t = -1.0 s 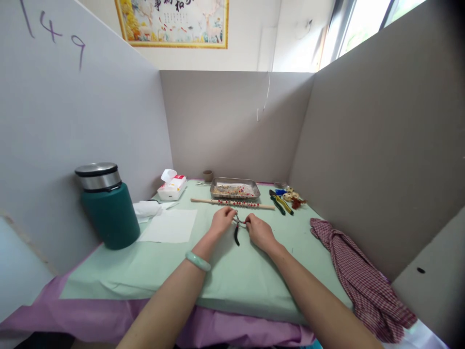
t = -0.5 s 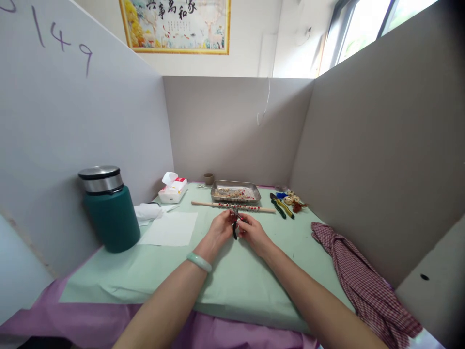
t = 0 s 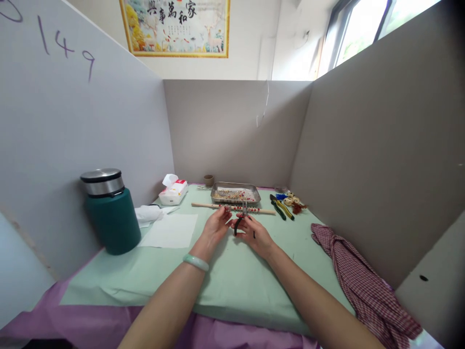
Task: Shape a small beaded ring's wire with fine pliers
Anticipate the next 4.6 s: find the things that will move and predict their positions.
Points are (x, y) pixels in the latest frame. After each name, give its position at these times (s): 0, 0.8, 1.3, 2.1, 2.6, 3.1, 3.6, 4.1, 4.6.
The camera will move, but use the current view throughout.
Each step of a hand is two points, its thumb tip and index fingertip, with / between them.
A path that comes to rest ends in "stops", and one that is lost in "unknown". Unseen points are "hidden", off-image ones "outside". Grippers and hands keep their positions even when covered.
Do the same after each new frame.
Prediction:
small beaded wire ring: (227, 209) (240, 216) (242, 218) (232, 211) (232, 209) (235, 212) (236, 212) (238, 215) (242, 215)
left hand: (226, 207)/(226, 208) (244, 217)/(242, 218) (245, 218)/(242, 220) (231, 209)/(230, 211) (235, 212)/(232, 211) (238, 215)/(234, 213) (239, 215)/(237, 212) (240, 217)/(239, 209) (245, 220)/(246, 223)
right hand: (245, 217)/(237, 216) (243, 219)/(243, 222) (244, 219)/(245, 222) (242, 222)/(240, 222) (243, 223)/(239, 230) (241, 222)/(237, 224) stops

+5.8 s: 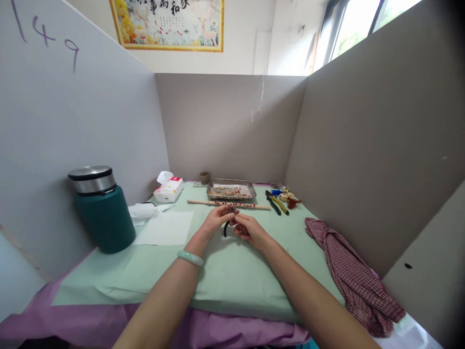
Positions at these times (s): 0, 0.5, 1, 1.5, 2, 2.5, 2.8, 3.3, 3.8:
black-handled fine pliers: (227, 224) (230, 225) (230, 227) (232, 223) (235, 219) (237, 215) (237, 215) (242, 214) (232, 223)
left hand: (236, 215)/(237, 210) (232, 208)/(232, 210) (225, 204)/(229, 205) (228, 208)/(232, 204) (229, 210)/(233, 201) (231, 211)/(234, 202) (242, 223)/(244, 210) (238, 220)/(238, 205) (237, 217)/(240, 208)

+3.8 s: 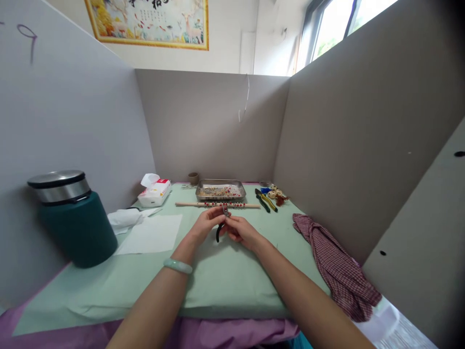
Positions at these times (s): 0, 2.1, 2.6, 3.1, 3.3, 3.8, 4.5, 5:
small beaded wire ring: (225, 210) hidden (131, 243) (178, 262) (171, 249) (214, 210) (222, 208) (218, 211)
smartphone with lit screen: hidden (17, 306) (17, 306) (143, 248) (169, 235) (282, 219) stops
left hand: (226, 218)/(229, 209) (209, 213)/(209, 217) (129, 244)/(133, 245) (178, 269)/(181, 270) (166, 252)/(170, 256) (214, 208)/(214, 214) (224, 207)/(223, 211) (220, 212)/(218, 214)
right hand: (224, 217)/(221, 224) (208, 223)/(205, 227) (95, 254)/(92, 249) unknown

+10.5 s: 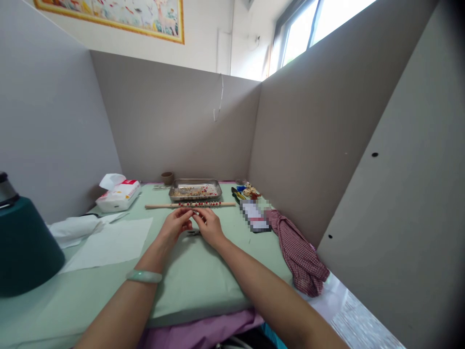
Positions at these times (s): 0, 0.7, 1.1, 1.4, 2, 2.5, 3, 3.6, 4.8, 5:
black-handled fine pliers: (193, 233) (193, 233) (193, 233) (193, 233) (193, 233) (193, 233) (193, 233) (193, 233) (192, 216) (191, 218)
right hand: (195, 216)/(192, 210) (199, 215)/(195, 216) (199, 215)/(194, 215) (199, 215)/(194, 215) (199, 214)/(196, 214) (199, 215)/(196, 216) (198, 214)/(197, 215) (197, 217)/(199, 216) (204, 217)/(201, 218) (204, 218)/(200, 219)

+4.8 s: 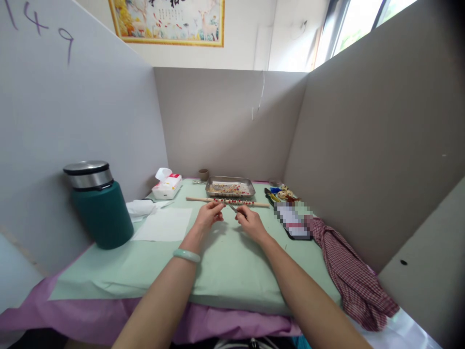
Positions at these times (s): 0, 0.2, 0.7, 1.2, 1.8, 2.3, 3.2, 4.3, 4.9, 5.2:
black-handled fine pliers: (236, 210) (235, 212) (234, 211) (234, 211) (233, 214) (232, 214) (232, 217) (236, 226) stops
small beaded wire ring: (224, 205) (225, 205) (225, 206) (224, 205) (223, 207) (223, 207) (224, 210) (231, 211) stops
left hand: (225, 205)/(223, 206) (227, 207)/(224, 207) (227, 209)/(224, 209) (226, 205)/(222, 203) (223, 207)/(223, 207) (223, 207)/(223, 207) (223, 210)/(226, 209) (233, 210)/(232, 214) (231, 209)/(231, 211) (232, 211)/(231, 210)

